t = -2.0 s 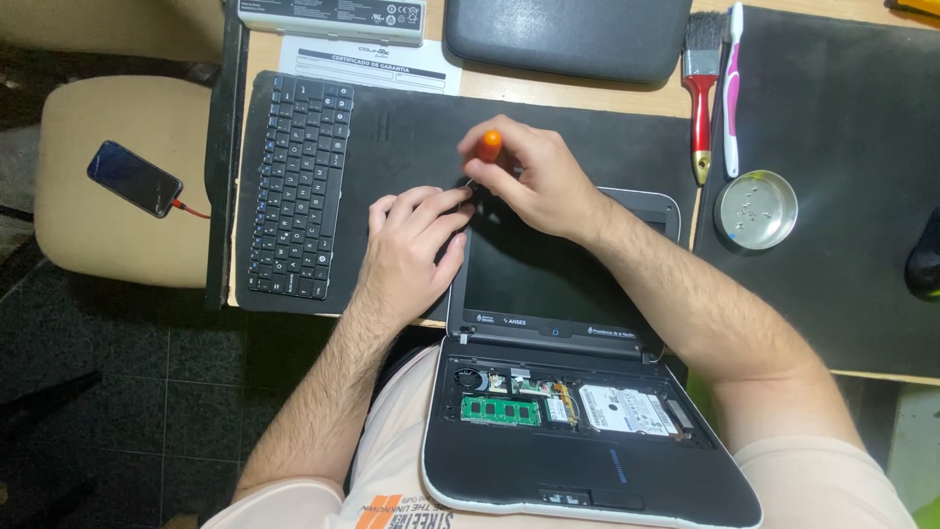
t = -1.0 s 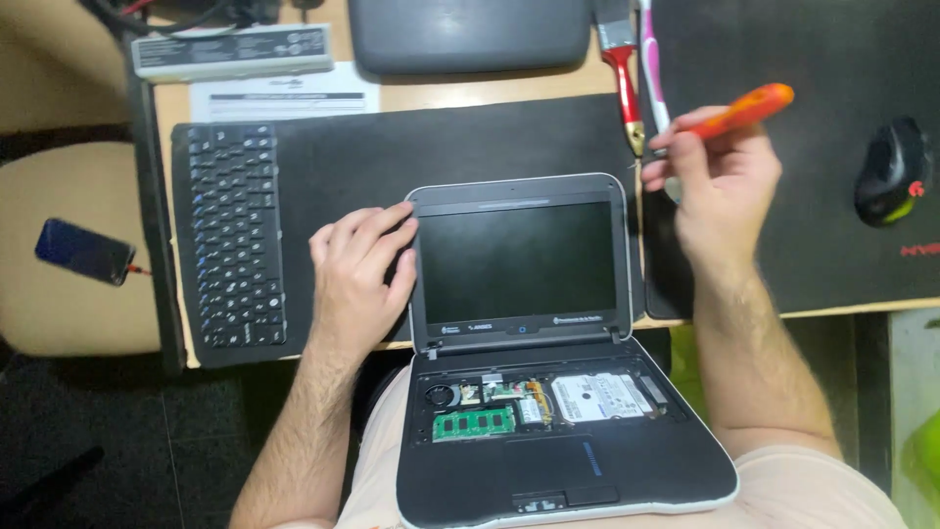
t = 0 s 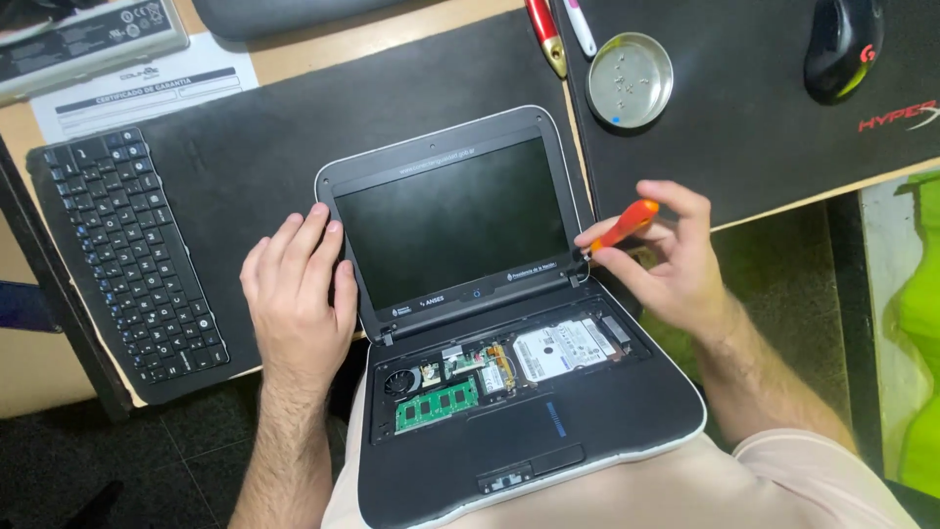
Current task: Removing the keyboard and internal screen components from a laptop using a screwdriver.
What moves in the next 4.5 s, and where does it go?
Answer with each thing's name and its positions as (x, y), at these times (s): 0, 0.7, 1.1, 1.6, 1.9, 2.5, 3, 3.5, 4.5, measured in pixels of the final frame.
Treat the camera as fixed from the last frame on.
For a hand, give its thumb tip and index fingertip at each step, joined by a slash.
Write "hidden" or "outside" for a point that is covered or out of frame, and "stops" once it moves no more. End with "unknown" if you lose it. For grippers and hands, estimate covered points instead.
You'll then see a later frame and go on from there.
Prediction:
orange and red screwdriver: (618, 229) (611, 244) (609, 250) (602, 269) (599, 271) (607, 282) (605, 279) (603, 272) (598, 265)
right hand: (601, 253)/(643, 183) (587, 257)/(629, 211) (586, 258)/(627, 216) (604, 290)/(616, 263) (620, 280)/(614, 272) (622, 313)/(620, 264) (627, 293)/(617, 269) (629, 260)/(588, 277) (594, 282)/(577, 258)

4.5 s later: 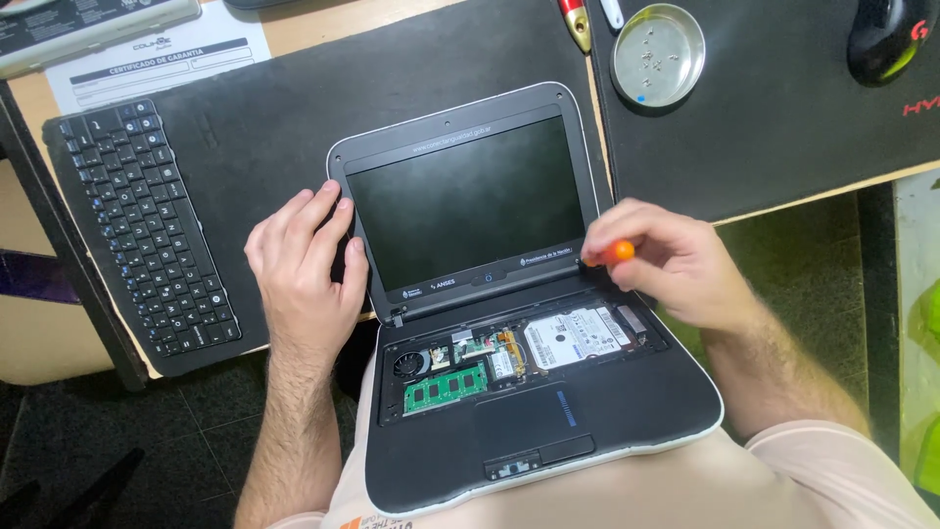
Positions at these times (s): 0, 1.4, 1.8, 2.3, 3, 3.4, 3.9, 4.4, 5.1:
orange and red screwdriver: (614, 253) (784, 24) (491, 208) (394, 277) (379, 318) (368, 349) (376, 354) (381, 341) (370, 337)
left hand: (354, 234)/(351, 205) (346, 236)/(342, 208) (343, 244)/(334, 213) stops
right hand: (608, 270)/(591, 245) (741, 24)/(753, 26) (480, 243)/(476, 187) (395, 306)/(385, 273) (382, 368)/(345, 360) (369, 355)/(355, 366) (396, 400)/(364, 358) (386, 363)/(371, 346) (368, 351)/(362, 340)

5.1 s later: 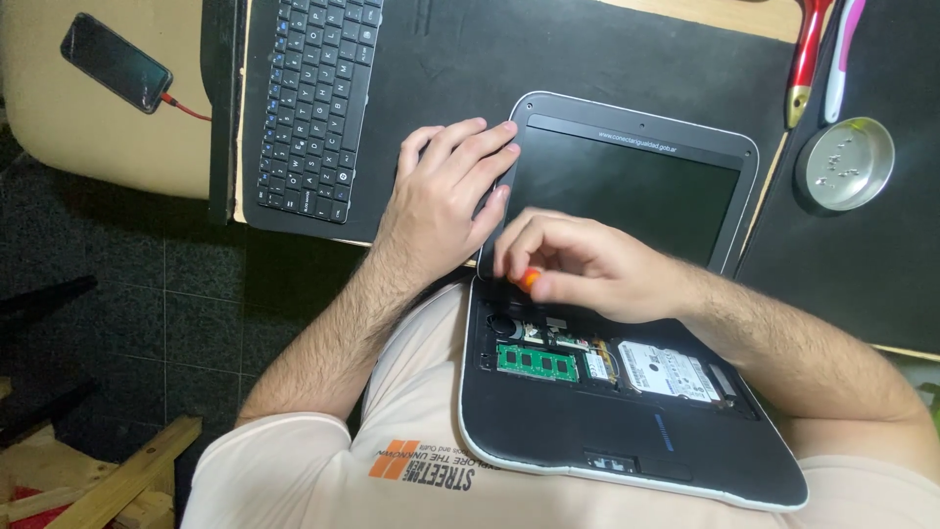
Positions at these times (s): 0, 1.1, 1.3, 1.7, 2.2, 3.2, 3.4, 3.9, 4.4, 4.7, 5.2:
orange and red screwdriver: (527, 278) (513, 261) (529, 242) (759, 185) outside (717, 56) (607, 14) (565, 17) (555, 22) (534, 33) (550, 18)
left hand: (506, 186)/(516, 152) (505, 185)/(515, 151) (505, 185)/(515, 151) (510, 184)/(521, 148) (507, 176)/(523, 146) (508, 164)/(522, 138) (504, 166)/(518, 135) (501, 165)/(514, 133) (501, 166)/(513, 134) (499, 168)/(511, 136) (507, 176)/(511, 137)
right hand: (526, 289)/(510, 277) (508, 279)/(483, 258) (535, 249)/(499, 231) (810, 178)/(786, 150) outside (655, 97)/outside (566, 67)/outside (535, 68)/outside (518, 72)/outside (515, 86)/outside (516, 70)/outside

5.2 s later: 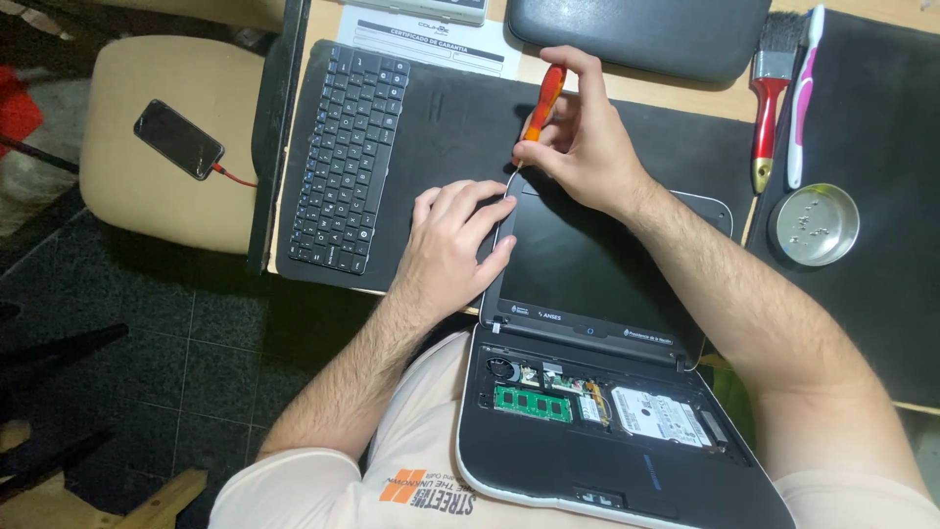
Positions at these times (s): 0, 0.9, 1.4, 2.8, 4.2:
orange and red screwdriver: (540, 113) (561, 111) (544, 114) (548, 98) (596, 132)
left hand: (508, 237)/(511, 205) (509, 237)/(511, 207) (508, 236)/(511, 204) (532, 205)/(520, 170) (552, 197)/(550, 167)
right hand: (515, 152)/(541, 64) (530, 146)/(566, 64) (522, 154)/(545, 61) (530, 155)/(542, 46) (571, 169)/(607, 90)

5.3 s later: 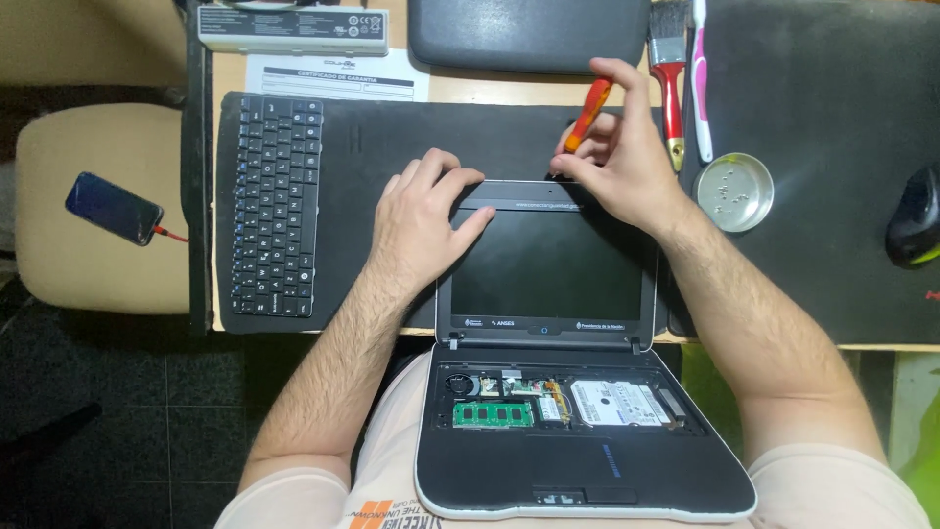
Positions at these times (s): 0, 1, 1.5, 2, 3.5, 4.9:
orange and red screwdriver: (583, 121) (613, 160) (631, 125) (694, 138) (665, 152) (598, 133)
left hand: (490, 208)/(477, 180) (487, 210)/(477, 182) (492, 206)/(481, 183) (519, 215)/(498, 185) (559, 209)/(547, 182) (568, 217)/(535, 165)
right hand: (555, 165)/(588, 69) (595, 182)/(619, 128) (595, 171)/(639, 81) (647, 169)/(726, 96) (641, 178)/(683, 111) (598, 210)/(610, 181)

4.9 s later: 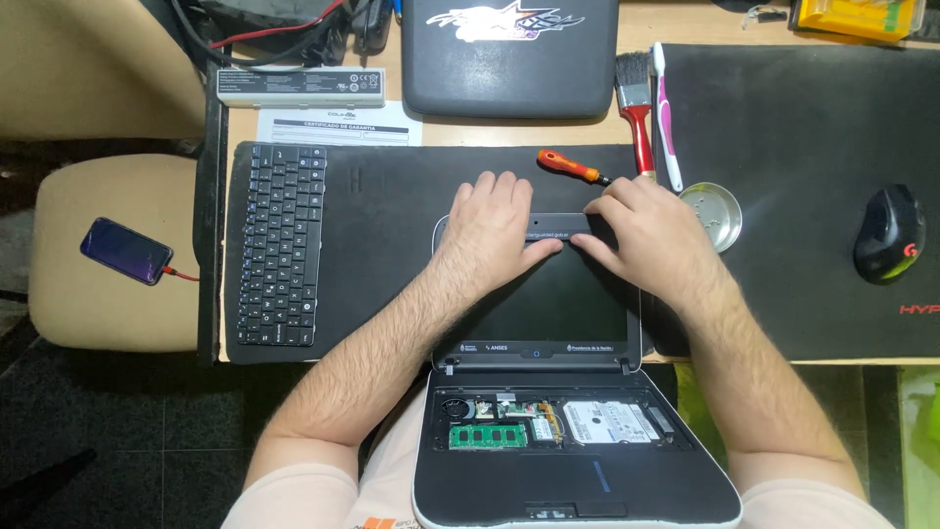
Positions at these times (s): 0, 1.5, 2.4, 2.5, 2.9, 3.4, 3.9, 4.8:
left hand: (555, 245)/(522, 199) (526, 248)/(476, 216) (511, 249)/(459, 221) (510, 248)/(458, 221) (487, 245)/(451, 219) (448, 280)/(435, 257) (445, 292)/(434, 271) (448, 299)/(436, 276)
right hand: (582, 239)/(592, 212) (564, 243)/(614, 217) (590, 245)/(638, 217) (591, 244)/(639, 217) (598, 247)/(642, 217) (624, 279)/(655, 245) (635, 270)/(656, 246) (631, 287)/(656, 262)

